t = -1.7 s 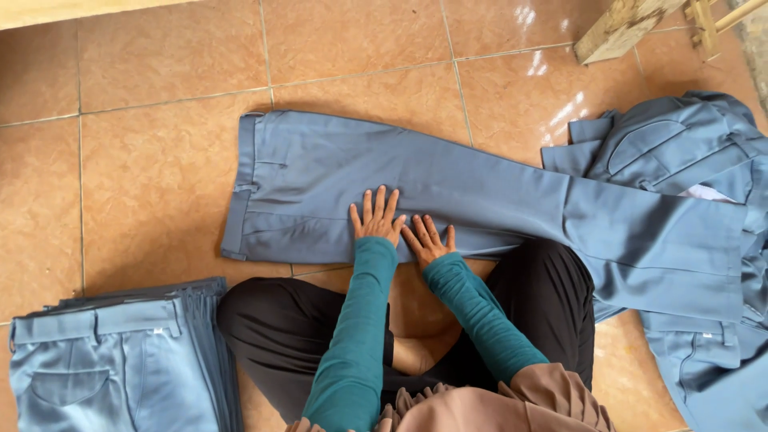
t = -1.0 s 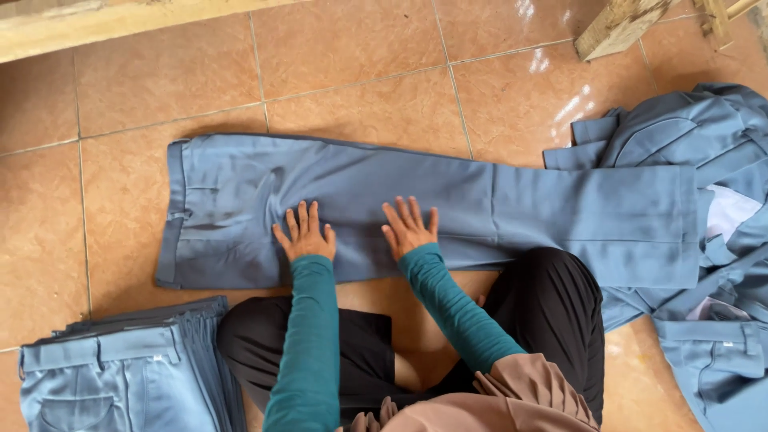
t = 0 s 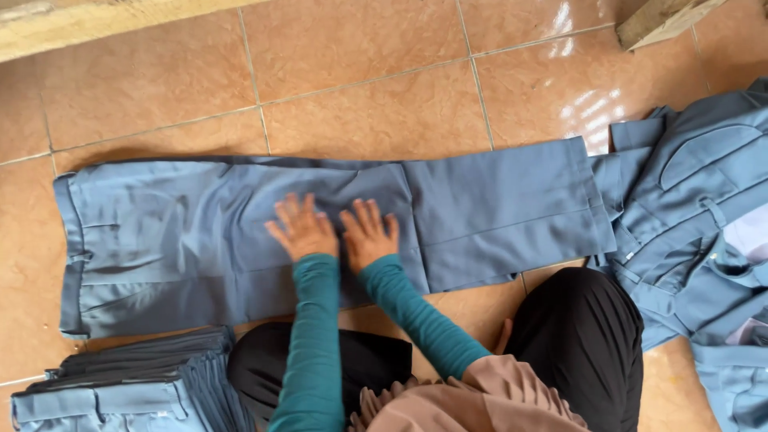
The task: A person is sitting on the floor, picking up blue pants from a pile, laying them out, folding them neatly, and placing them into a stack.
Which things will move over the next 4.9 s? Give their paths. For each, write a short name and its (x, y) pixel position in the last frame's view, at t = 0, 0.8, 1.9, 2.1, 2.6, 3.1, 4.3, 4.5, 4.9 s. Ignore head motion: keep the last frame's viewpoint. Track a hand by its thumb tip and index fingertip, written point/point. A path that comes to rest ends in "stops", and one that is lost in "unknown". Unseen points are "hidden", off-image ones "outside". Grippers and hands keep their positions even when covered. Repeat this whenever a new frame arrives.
blue pants: (336, 234) (307, 244) (272, 243) (269, 245) (271, 247) (269, 236) (258, 237) (262, 238) (266, 236)
left hand: (322, 219)/(311, 197) (384, 232)/(374, 206) (457, 261)/(459, 228) (433, 239)/(433, 213) (415, 238)/(419, 218) (472, 270)/(481, 244) (370, 219)/(361, 197) (368, 216)/(354, 194) (356, 189)/(349, 167)
right hand: (345, 236)/(342, 213) (403, 228)/(403, 205) (484, 211)/(478, 191) (476, 210)/(478, 184) (520, 238)/(500, 238) (493, 221)/(503, 194) (452, 214)/(457, 188) (444, 211)/(453, 186) (441, 203)/(447, 179)

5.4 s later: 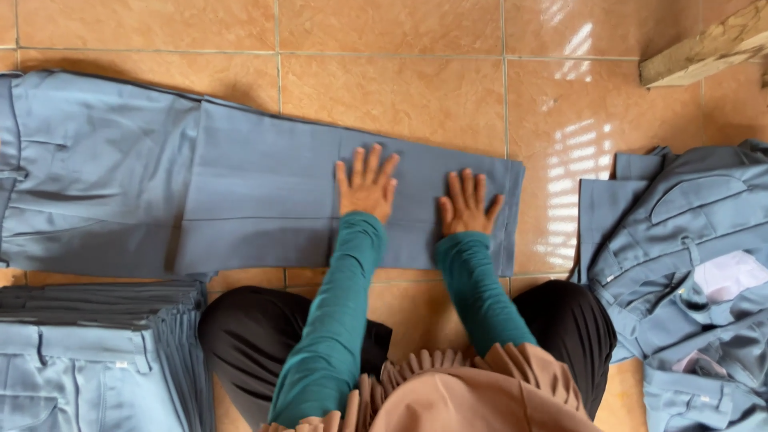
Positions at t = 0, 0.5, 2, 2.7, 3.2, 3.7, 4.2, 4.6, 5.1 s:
blue pants: (258, 190) (267, 189) (277, 199) (316, 218) (285, 211) (281, 200) (317, 206) (325, 207) (325, 202)
left hand: (393, 181)/(394, 155) (403, 224)/(398, 198) (414, 215)/(405, 186) (500, 233)/(497, 210) (353, 195)/(343, 192) (313, 196)/(298, 178) (358, 212)/(337, 184) (405, 212)/(399, 185) (393, 195)/(384, 168)
right hand: (441, 199)/(450, 173) (420, 230)/(431, 202) (560, 227)/(570, 222) (540, 234)/(543, 216) (418, 225)/(424, 209) (407, 238)/(412, 213) (454, 245)/(457, 217) (409, 216)/(415, 190) (504, 200)/(525, 182)

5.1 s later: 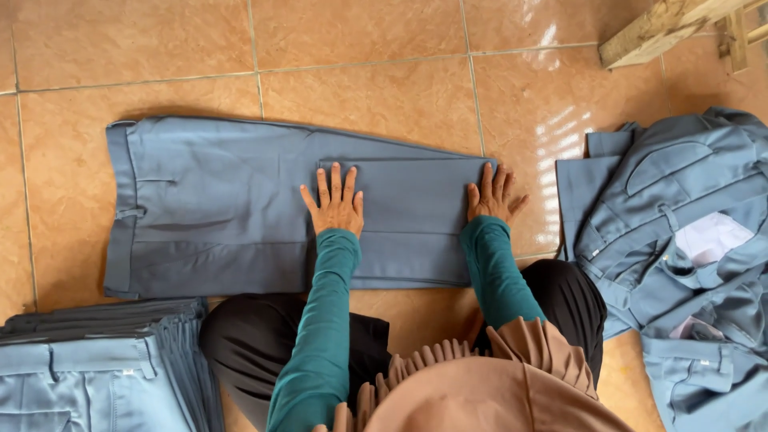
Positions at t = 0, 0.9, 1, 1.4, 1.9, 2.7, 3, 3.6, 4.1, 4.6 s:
blue pants: (300, 210) (311, 210) (308, 208) (304, 221) (326, 206) (331, 212) (323, 208) (403, 221) (383, 219) (388, 223)
left hand: (362, 194)/(350, 171) (411, 242)/(405, 218) (402, 238)/(394, 213) (401, 240)/(393, 215) (379, 202)/(370, 175) (370, 226)/(346, 203) (362, 251)/(336, 228) (424, 265)/(408, 243) (448, 318)/(428, 296) (460, 313)/(465, 310)
right hand: (469, 187)/(487, 167) (420, 252)/(428, 226) (436, 245)/(447, 220) (413, 235)/(424, 208) (458, 199)/(475, 177) (485, 195)/(499, 172) (481, 230)/(505, 213) (583, 235)/(585, 213) (436, 170)/(457, 146) (422, 246)/(434, 217)

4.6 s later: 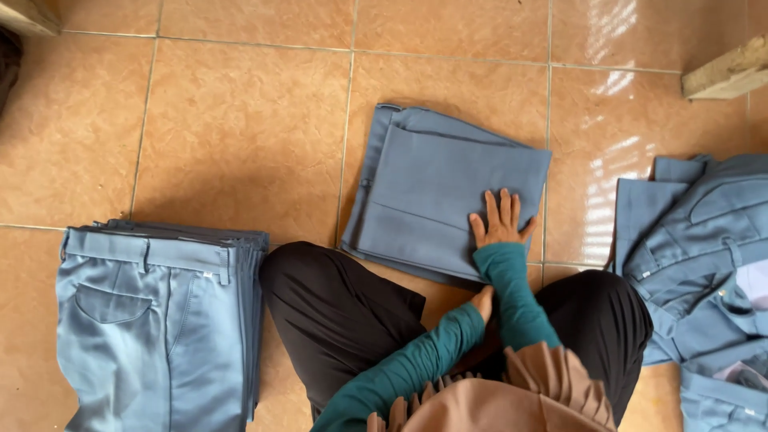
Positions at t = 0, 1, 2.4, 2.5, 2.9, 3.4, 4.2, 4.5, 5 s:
blue pants: (444, 198) (467, 189) (477, 178) (478, 181) (470, 189) (480, 197) (441, 228) (461, 207) (472, 177)
left hand: (495, 299)/(500, 299) (437, 205)/(435, 184) (468, 203)/(471, 179) (460, 197)/(458, 173) (414, 201)/(404, 180) (414, 218)/(379, 199) (423, 249)/(407, 237) (489, 190)/(459, 172) (442, 217)/(438, 232)
right hand: (475, 217)/(490, 194) (438, 205)/(444, 183) (485, 200)/(500, 179) (506, 210)/(523, 190) (526, 215)/(543, 197) (496, 269)/(522, 230) (496, 266)/(484, 237) (484, 246)/(482, 249) (492, 241)/(507, 222)

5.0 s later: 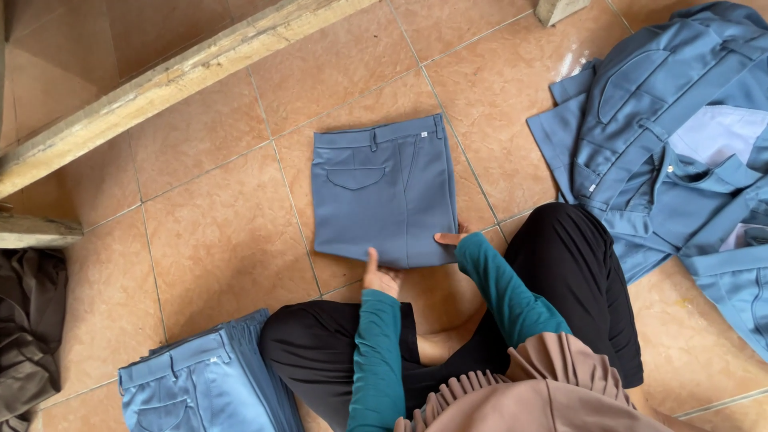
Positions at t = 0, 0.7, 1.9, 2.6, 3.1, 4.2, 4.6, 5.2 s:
blue pants: (384, 194) (382, 207) (378, 207) (379, 208) (381, 210) (386, 219) (388, 220) (309, 236)
left hand: (370, 241)/(386, 253) (445, 270)/(440, 255) (332, 255)/(332, 241) (327, 273)/(321, 274) (320, 278)/(319, 278) (343, 225)/(321, 233) (341, 226)/(326, 232) (248, 255)/(241, 251)
right hand: (427, 238)/(442, 213) (442, 170)/(447, 164) (435, 220)/(449, 217) (460, 260)/(472, 251) (464, 264)/(474, 254) (425, 208)/(451, 201) (419, 207)/(442, 195) (348, 224)/(353, 202)

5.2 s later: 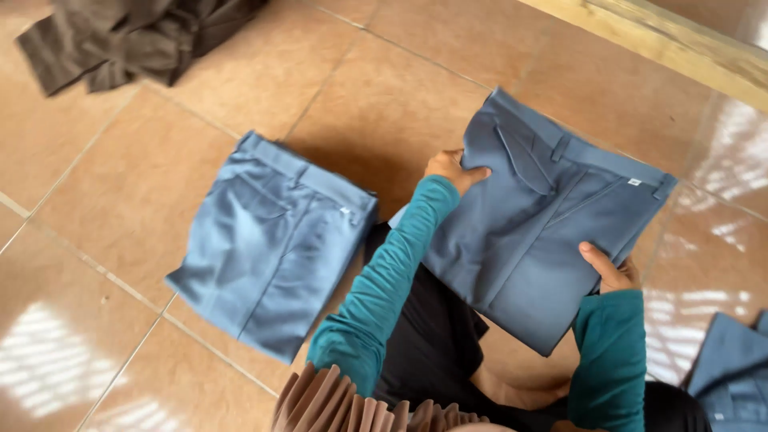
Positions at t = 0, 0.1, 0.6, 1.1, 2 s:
blue pants: (540, 218) (505, 205) (283, 247) (276, 251) (262, 247)
left hand: (481, 174)/(468, 160) (438, 162)/(421, 147) (229, 215)/(210, 214) (230, 221)/(209, 214) (329, 222)/(307, 201)
right hand: (587, 250)/(597, 235) (545, 243)/(562, 223) (300, 276)/(338, 243) (293, 293)/(321, 265) (336, 212)/(333, 183)

